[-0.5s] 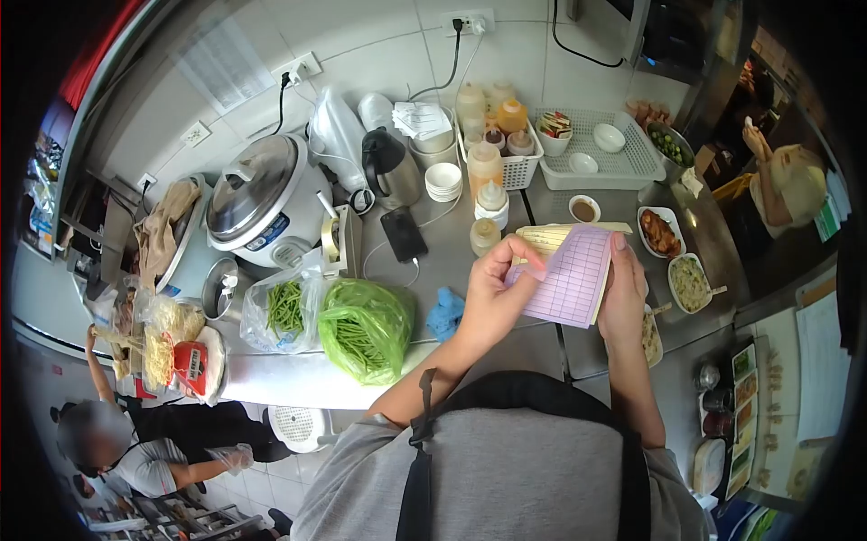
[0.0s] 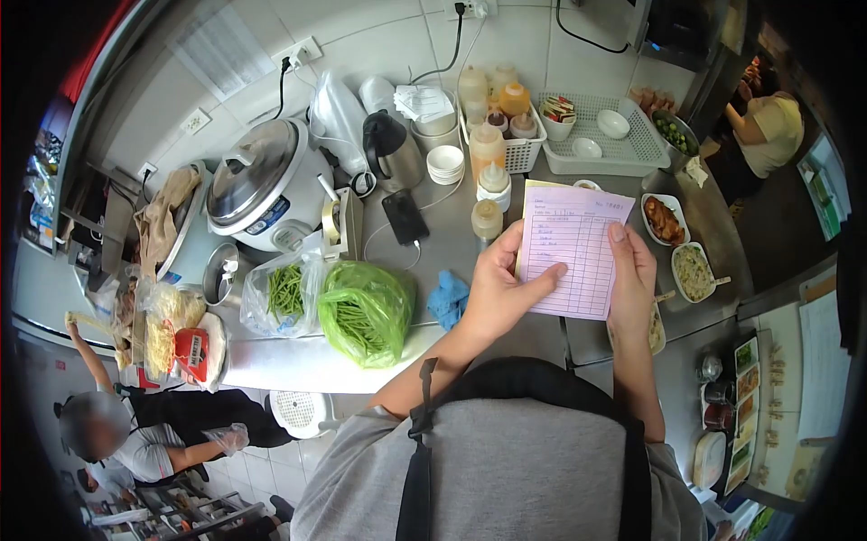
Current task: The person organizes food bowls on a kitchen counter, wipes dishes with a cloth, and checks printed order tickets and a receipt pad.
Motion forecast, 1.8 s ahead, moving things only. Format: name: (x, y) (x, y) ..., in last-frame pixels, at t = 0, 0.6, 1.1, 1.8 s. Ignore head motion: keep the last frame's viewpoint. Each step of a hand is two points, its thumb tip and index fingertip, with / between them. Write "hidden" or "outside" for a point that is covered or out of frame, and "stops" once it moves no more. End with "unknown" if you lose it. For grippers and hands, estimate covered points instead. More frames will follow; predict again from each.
pink and yellow receipt pad: (573, 252) (564, 280) (565, 286) (576, 255)
left hand: (561, 266)/(558, 226) (561, 282)/(570, 251) (561, 285)/(574, 255) (538, 281)/(561, 260)
right hand: (614, 228)/(595, 231) (595, 256)/(584, 251) (596, 259)/(587, 249) (609, 239)/(597, 236)

